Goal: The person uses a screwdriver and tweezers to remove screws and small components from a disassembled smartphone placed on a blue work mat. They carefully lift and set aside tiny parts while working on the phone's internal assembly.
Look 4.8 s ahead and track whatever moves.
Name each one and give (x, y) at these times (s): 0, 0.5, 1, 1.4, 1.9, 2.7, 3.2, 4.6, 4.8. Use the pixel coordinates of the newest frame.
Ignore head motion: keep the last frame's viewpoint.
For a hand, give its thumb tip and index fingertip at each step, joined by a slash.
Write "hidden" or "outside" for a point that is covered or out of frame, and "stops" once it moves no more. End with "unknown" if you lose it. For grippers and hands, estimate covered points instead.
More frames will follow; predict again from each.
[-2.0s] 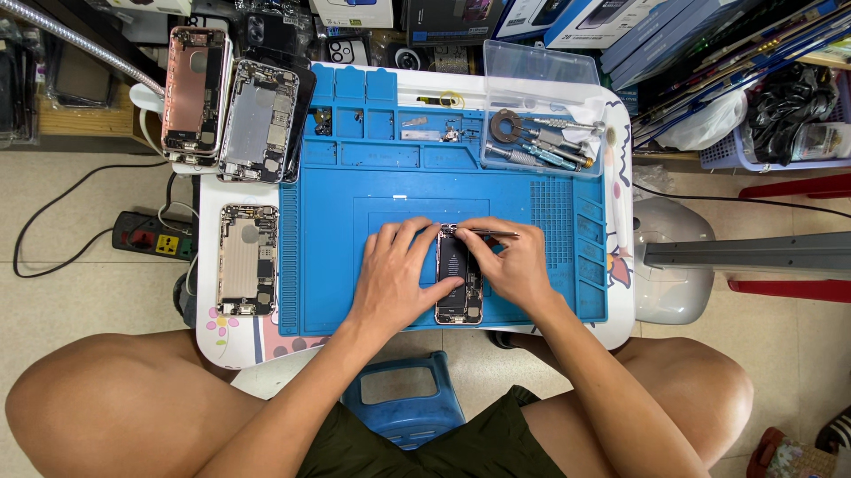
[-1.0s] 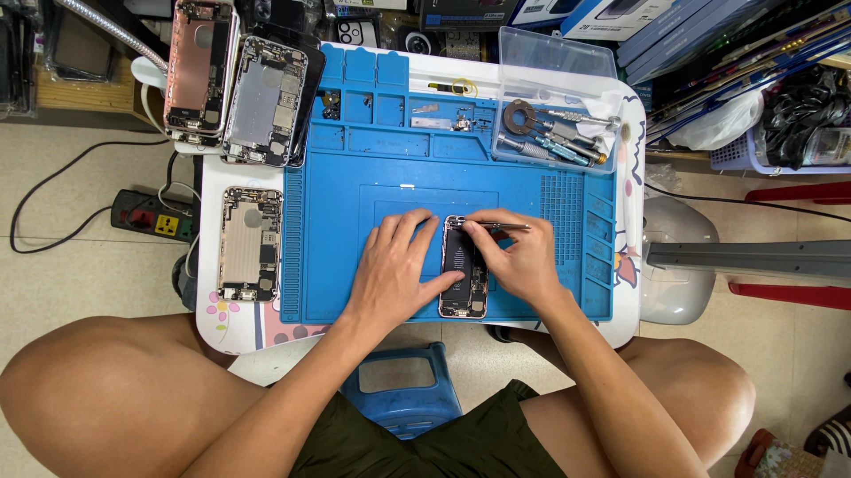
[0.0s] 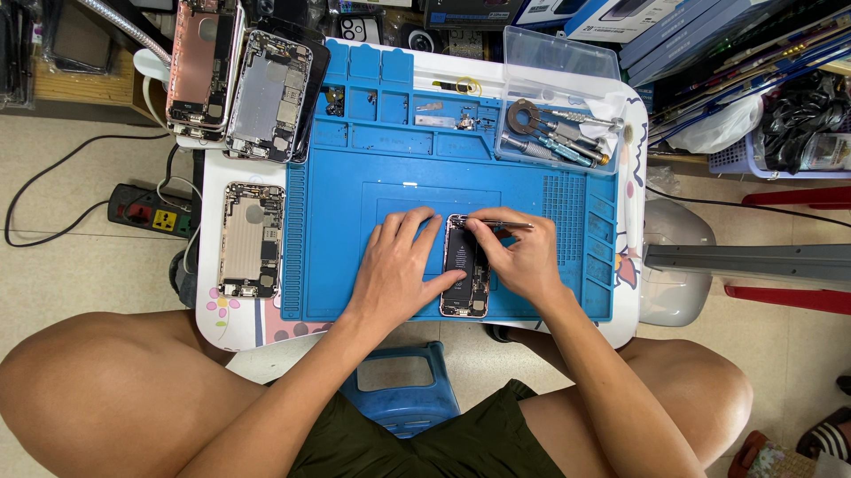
metal tweezers: (501, 224) (500, 224) (480, 212) (512, 205) (533, 212) (554, 223) (534, 229) stops
silver precision screwdriver: (570, 133) (570, 133) (570, 133) (570, 133) (570, 133) (570, 133) (570, 133) (546, 189) (535, 193)
left hand: (457, 274)/(439, 223) (456, 275)/(438, 223) (458, 274)/(436, 223) (458, 275)/(440, 223) (467, 284)/(460, 241) (468, 283)/(458, 228) stops
right hand: (472, 220)/(466, 219) (473, 221)/(466, 221) (462, 208)/(455, 209) (487, 201)/(481, 202) (502, 205)/(496, 208) (535, 204)/(528, 201) (543, 221)/(521, 215) (530, 177)/(549, 183) (519, 182)/(537, 191)

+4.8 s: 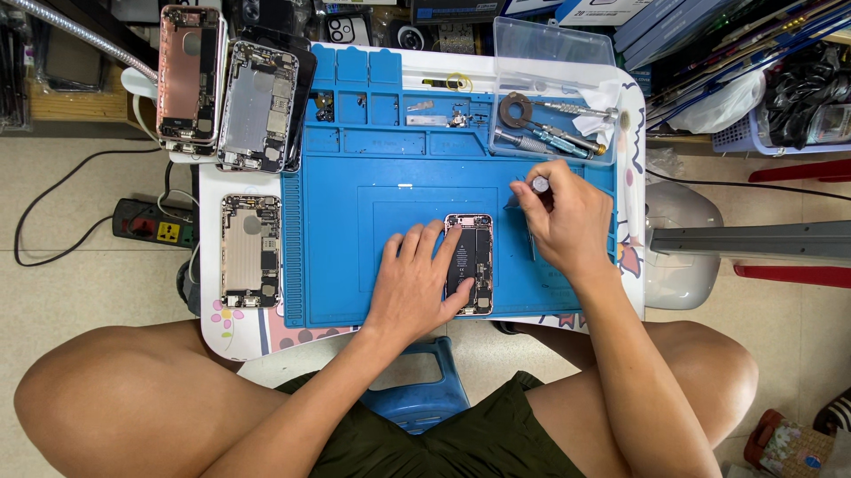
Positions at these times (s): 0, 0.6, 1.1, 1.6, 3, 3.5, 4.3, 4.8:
silver precision screwdriver: (531, 190) (496, 202) (490, 205) (487, 207) (488, 205) (477, 211) stops
right hand: (514, 179)/(533, 186) (475, 209)/(479, 201) (471, 211)/(473, 203) (468, 214)/(469, 204) (464, 212)/(482, 198) (460, 207)/(474, 204) (469, 205)/(469, 198) (472, 202)/(468, 193)

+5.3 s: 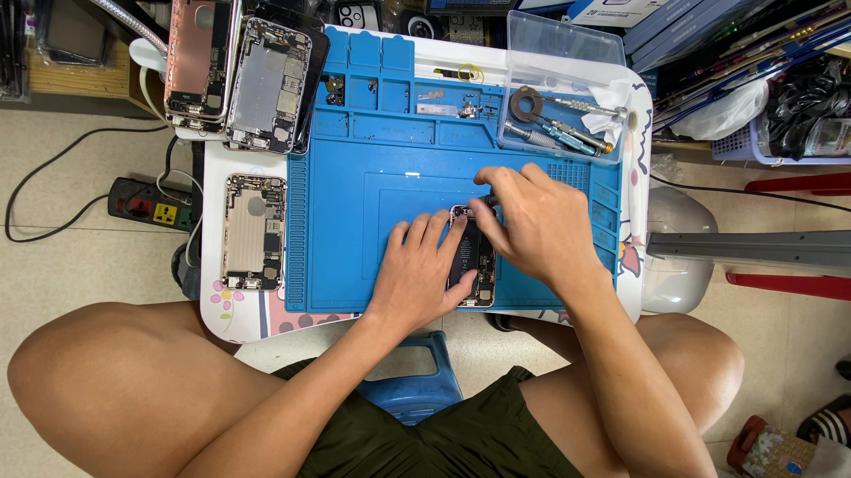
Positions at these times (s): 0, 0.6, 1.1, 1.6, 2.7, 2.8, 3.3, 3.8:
silver precision screwdriver: (487, 200) (488, 200) (490, 201) (488, 203) (513, 189) (512, 188) (523, 188) (526, 190)
left hand: (472, 273)/(463, 220) (473, 273)/(463, 219) (472, 273)/(464, 220) (472, 272)/(464, 219) (478, 269)/(461, 214) (473, 257)/(455, 212) (472, 241)/(456, 200) (477, 246)/(452, 204)
right hand: (478, 198)/(479, 181) (478, 211)/(483, 187) (483, 207)/(485, 188) (492, 213)/(484, 195) (503, 192)/(517, 175) (504, 192)/(518, 175) (514, 189)/(529, 174) (515, 194)/(532, 176)

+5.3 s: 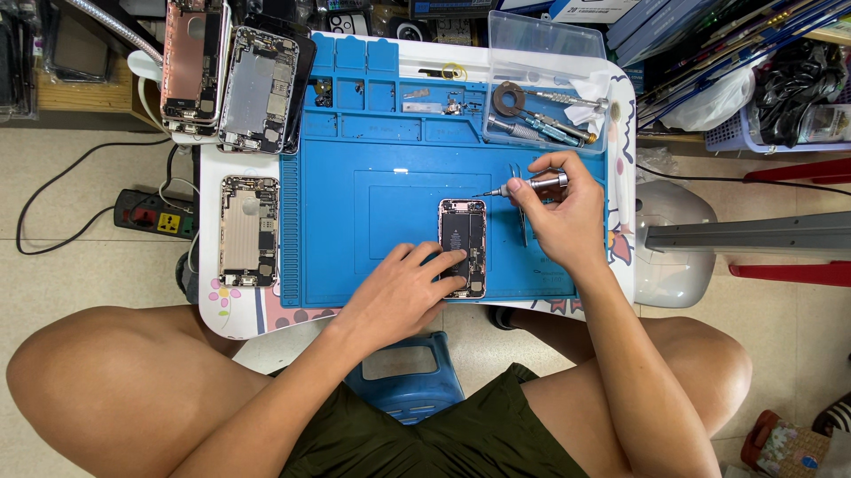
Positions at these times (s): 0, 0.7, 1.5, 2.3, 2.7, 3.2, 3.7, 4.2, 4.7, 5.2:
silver precision screwdriver: (528, 185) (528, 182) (533, 181) (529, 180) (529, 181) (529, 180) (534, 180) (524, 183) (522, 184) (494, 198)
left hand: (441, 301)/(458, 285) (450, 298)/(455, 282) (450, 228)/(438, 195) (448, 228)/(435, 193) (453, 233)/(438, 195) (455, 235)/(434, 188) (448, 236)/(435, 193) (468, 302)/(469, 293) (463, 290)/(460, 294) (466, 295)/(467, 296)
right hand: (515, 182)/(532, 171) (514, 177)/(530, 171) (523, 176)/(540, 174) (518, 175)/(535, 172) (518, 175)/(533, 171) (519, 173)/(534, 169) (522, 172)/(541, 166) (509, 177)/(524, 174) (509, 178)/(523, 175) (486, 192)/(494, 191)

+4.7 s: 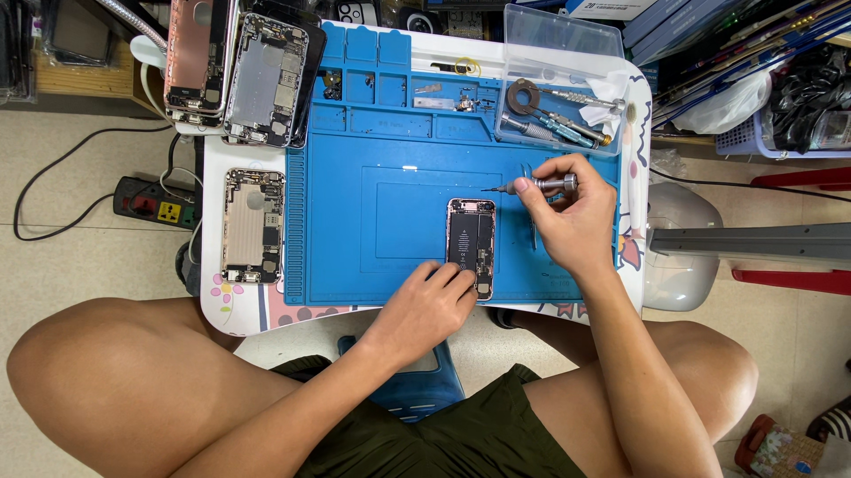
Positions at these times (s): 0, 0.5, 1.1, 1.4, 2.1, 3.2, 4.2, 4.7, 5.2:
opened pink smartphone with black battery: (469, 248) (470, 247) (464, 244) (464, 244) (464, 252) (448, 270) (464, 258) (456, 233) (457, 227)
silver precision screwdriver: (535, 186) (505, 199) (492, 203) (501, 220) (477, 255) (495, 223) (506, 219) (522, 226) (509, 239)
left hand: (469, 292)/(466, 295) (473, 296)/(473, 298) (473, 292)/(474, 293) (457, 283)/(449, 250) (466, 306)/(454, 248) (435, 259)/(449, 241) (447, 246)/(445, 233) (457, 242)/(440, 252) (485, 272)/(476, 219)
right hand: (522, 180)/(536, 177) (497, 193)/(505, 192) (485, 198)/(493, 195) (496, 212)/(499, 214) (473, 250)/(475, 247) (488, 220)/(489, 216) (495, 211)/(492, 207) (485, 261)/(523, 273) (454, 264)/(485, 287)

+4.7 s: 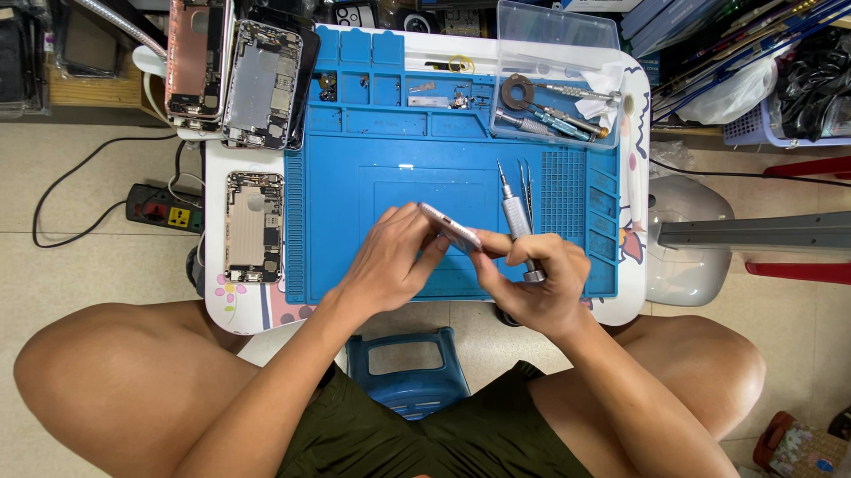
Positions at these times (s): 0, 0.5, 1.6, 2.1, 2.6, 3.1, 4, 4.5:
opened pink smartphone with black battery: (451, 228) (451, 223) (450, 206) (451, 205) (449, 202) stops
silver precision screwdriver: (516, 220) (502, 233) (508, 203) (484, 215) (479, 214) (469, 211) (459, 206) (453, 210)
left hand: (453, 238)/(437, 249) (480, 267)/(471, 214) (438, 231)/(450, 216) (435, 234)/(445, 219) stops
right hand: (480, 255)/(517, 266) (448, 259)/(479, 281) (499, 198)/(505, 199) (472, 217)/(476, 214) (467, 217)/(470, 214) (463, 210)/(465, 202) stops

